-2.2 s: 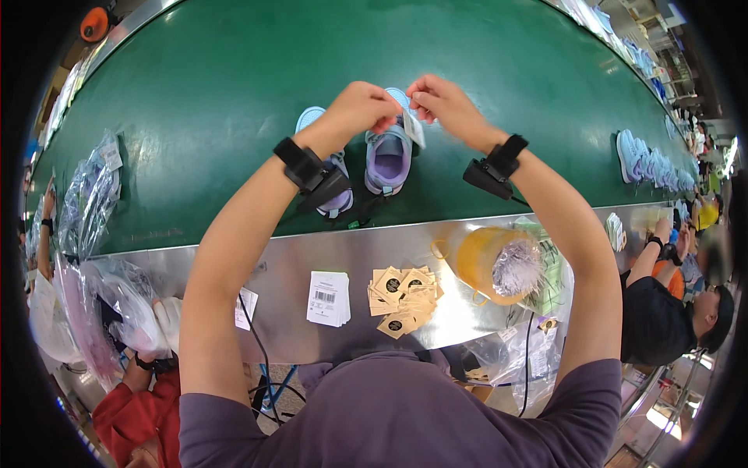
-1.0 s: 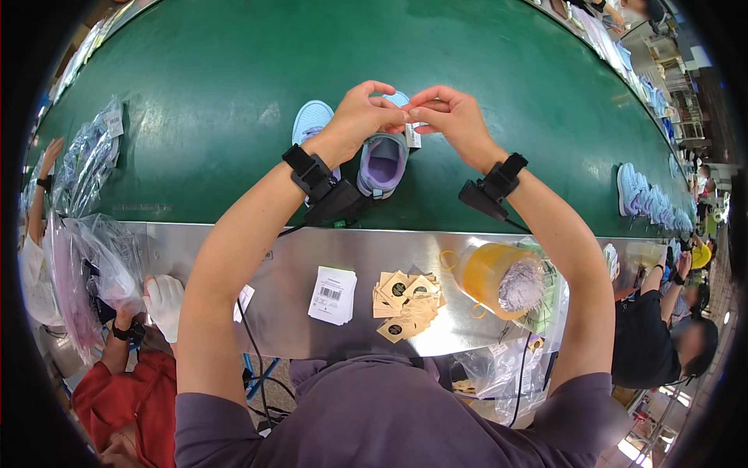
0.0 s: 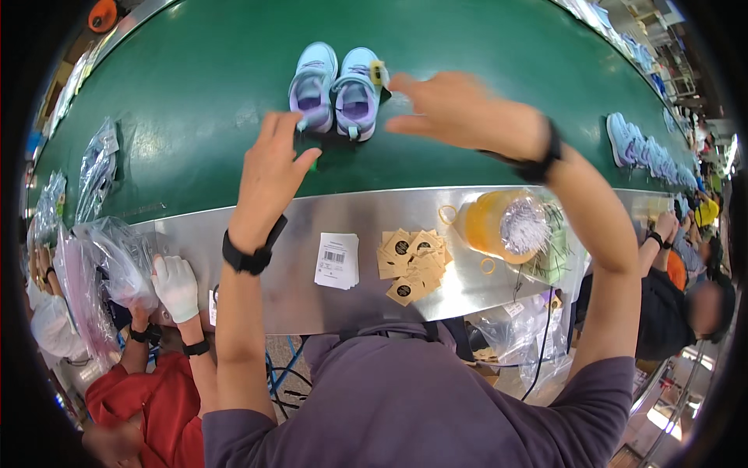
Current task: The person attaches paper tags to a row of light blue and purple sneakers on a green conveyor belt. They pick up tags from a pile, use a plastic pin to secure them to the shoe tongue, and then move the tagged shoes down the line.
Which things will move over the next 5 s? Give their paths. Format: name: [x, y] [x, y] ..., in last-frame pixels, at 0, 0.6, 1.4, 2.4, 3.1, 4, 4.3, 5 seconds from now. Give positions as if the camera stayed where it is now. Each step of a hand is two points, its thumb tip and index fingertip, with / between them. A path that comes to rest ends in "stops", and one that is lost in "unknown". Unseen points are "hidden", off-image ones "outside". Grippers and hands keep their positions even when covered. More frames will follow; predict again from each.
bundle of paper hang tags: hidden [327, 255] [430, 317] hidden [530, 282] [537, 273] [516, 277] [655, 258]
left hand: [313, 151]/[302, 131] [326, 239]/[322, 238] [420, 295]/[422, 287] [519, 264]/[525, 252] [524, 285]/[525, 269] [525, 289]/[540, 287] [512, 310]/[526, 306] [461, 278]/[478, 258]
right hand: [400, 128]/[404, 95] [416, 307]/[412, 293] [462, 320]/[462, 317] [585, 301]/[590, 295] [534, 290]/[551, 277] [541, 287]/[552, 270] [527, 300]/[530, 293] [684, 248]/[681, 239]

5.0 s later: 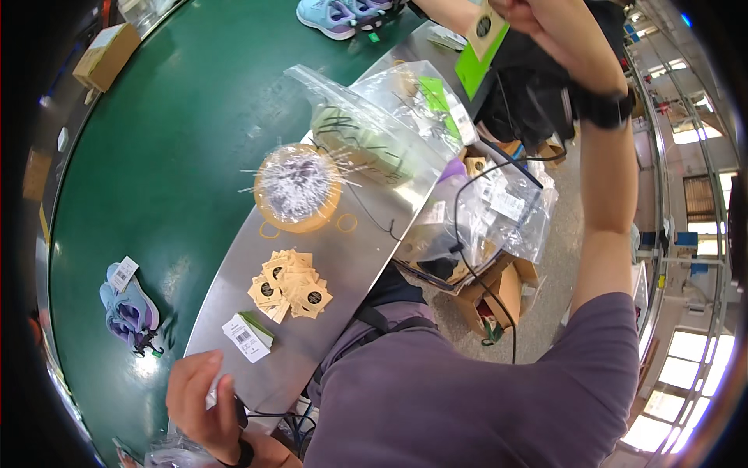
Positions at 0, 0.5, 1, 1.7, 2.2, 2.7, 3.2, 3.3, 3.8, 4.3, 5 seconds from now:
bundle of paper hang tags: [480, 49] hidden hidden hidden hidden hidden hidden hidden hidden hidden [341, 245]
small stack of white barcode tags: [231, 411] [231, 411] [231, 411] [231, 411] [231, 411] [231, 411] [228, 383] [230, 380] [283, 384] [302, 332] [314, 321]
left hand: [232, 376]/[216, 361] [205, 434]/[189, 429] [356, 388]/[337, 384] [418, 386]/[391, 380] [407, 394]/[381, 386] [309, 406]/[298, 402] [242, 384]/[233, 397] [243, 384]/[234, 395] [295, 388]/[279, 357] [307, 323]/[313, 311] [319, 315]/[324, 298]
right hand: outside [382, 9]/[385, 11] [350, 16]/[355, 18] [324, 4]/[333, 6] outside [558, 284]/[541, 240] [466, 340]/[444, 345] [461, 336]/[439, 343] [413, 344]/[404, 350] [347, 274]/[334, 270] [357, 214]/[356, 210]

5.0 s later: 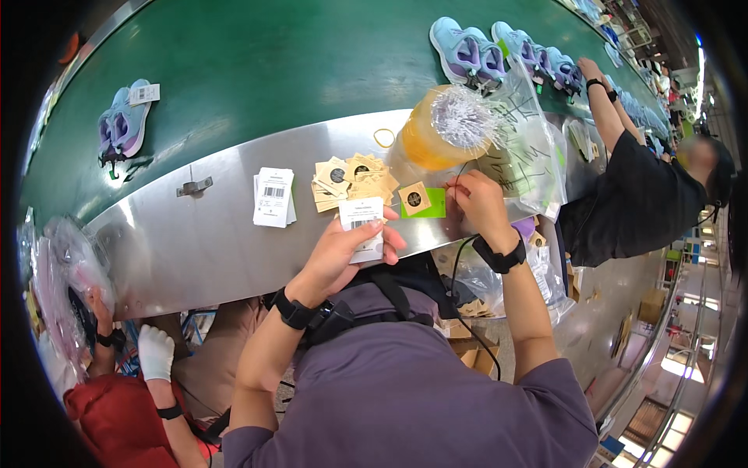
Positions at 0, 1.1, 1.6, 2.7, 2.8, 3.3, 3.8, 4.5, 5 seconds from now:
pair of light blue and purple sneakers: [515, 47] [515, 47] [515, 47] [515, 47] [515, 47] [495, 46] [447, 54] [406, 75] [406, 75]
bundle of paper hang tags: [422, 201] [414, 202] [413, 200] hidden hidden [634, 137] [569, 53] [467, 80] [455, 74]
small stack of white barcode tags: [362, 227] hidden [247, 244] [233, 233] stops
left hand: [380, 221]/[393, 215] [389, 250]/[389, 206] [243, 235]/[262, 209] [181, 197]/[238, 90] outside [510, 53]/[506, 50] [467, 87]/[462, 75] [434, 45]/[425, 44] [429, 40]/[420, 38]
right hand: [456, 190]/[456, 187] [389, 244]/[379, 219] [423, 215]/[423, 209] [632, 217]/[628, 205] [683, 208]/[677, 193] [698, 155]/[693, 148] [575, 48]/[571, 49] [447, 41]/[443, 43] [434, 37]/[431, 37]

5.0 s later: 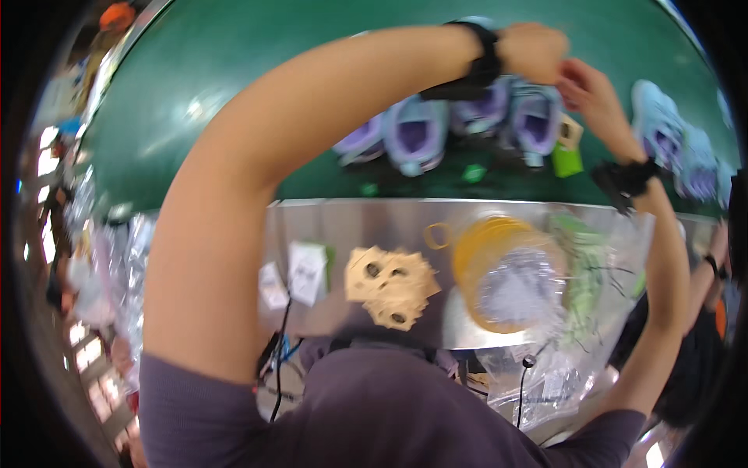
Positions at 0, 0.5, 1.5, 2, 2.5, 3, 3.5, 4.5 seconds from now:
bundle of paper hang tags: [568, 145] [536, 78] [512, 95] [500, 92] [492, 85] [478, 84] [467, 85] [440, 56]
left hand: [546, 78]/[534, 70] outside/[496, 3] outside [489, 45]/[485, 27] [490, 50]/[484, 28] [476, 50]/[475, 25] [470, 50]/[467, 22] [501, 307]/[491, 225]
right hand: [553, 77]/[549, 74] [562, 86]/[562, 78] [521, 81]/[512, 74] [508, 57]/[505, 60] [503, 43]/[491, 47] [491, 40]/[481, 45] [477, 41]/[470, 46] [558, 336]/[567, 331]

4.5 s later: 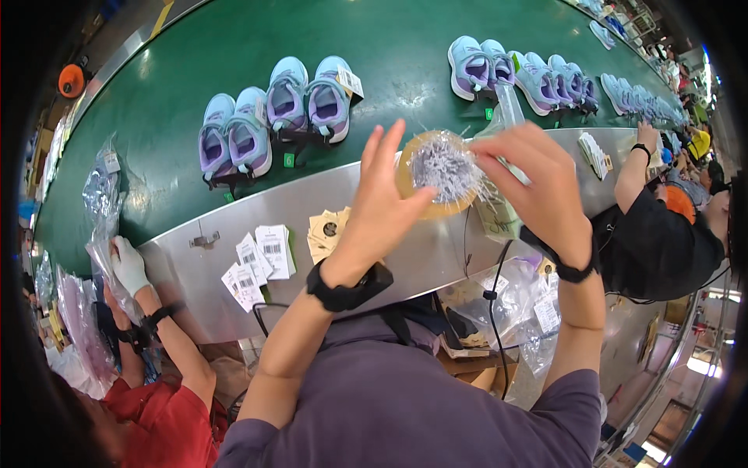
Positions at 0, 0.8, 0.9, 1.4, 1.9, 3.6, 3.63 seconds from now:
left hand: [437, 184]/[403, 129] [291, 249]/[287, 219] [221, 255]/[212, 240] [269, 290]/[240, 283] [265, 261]/[251, 249] [289, 260]/[282, 239] [288, 258]/[280, 238]
right hand: [481, 161]/[483, 150] [543, 305]/[540, 293] [487, 349]/[486, 339] [398, 327]/[393, 318] [331, 294]/[328, 280] [311, 282]/[320, 239] [313, 283]/[322, 240]

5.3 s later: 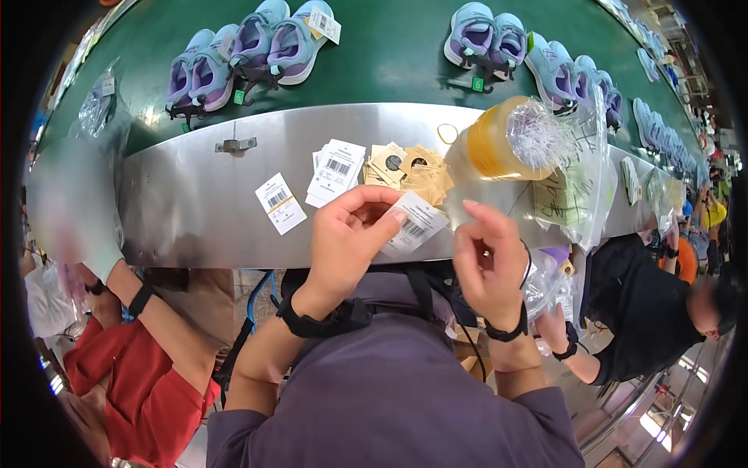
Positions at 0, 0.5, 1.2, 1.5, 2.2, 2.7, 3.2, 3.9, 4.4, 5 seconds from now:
pair of light blue and purple sneakers: [557, 73] [557, 73] [557, 73] [557, 73] [546, 64] [599, 67] stops
bundle of paper hang tags: [414, 223] [423, 236] [554, 227] [623, 282] [572, 118] [554, 105] [535, 93] [530, 62] [531, 64] [523, 64]
left hand: [401, 216]/[398, 194] [412, 230]/[413, 210] [565, 296]/[581, 273] unknown
right hand: [455, 239]/[464, 202] [450, 233]/[453, 213] [592, 248]/[584, 240] [666, 268]/[663, 261] [574, 101]/[565, 94] [544, 75]/[540, 75] [534, 68]/[529, 64] [537, 46]/[541, 48] [535, 42]/[533, 40] [529, 42]/[527, 40]

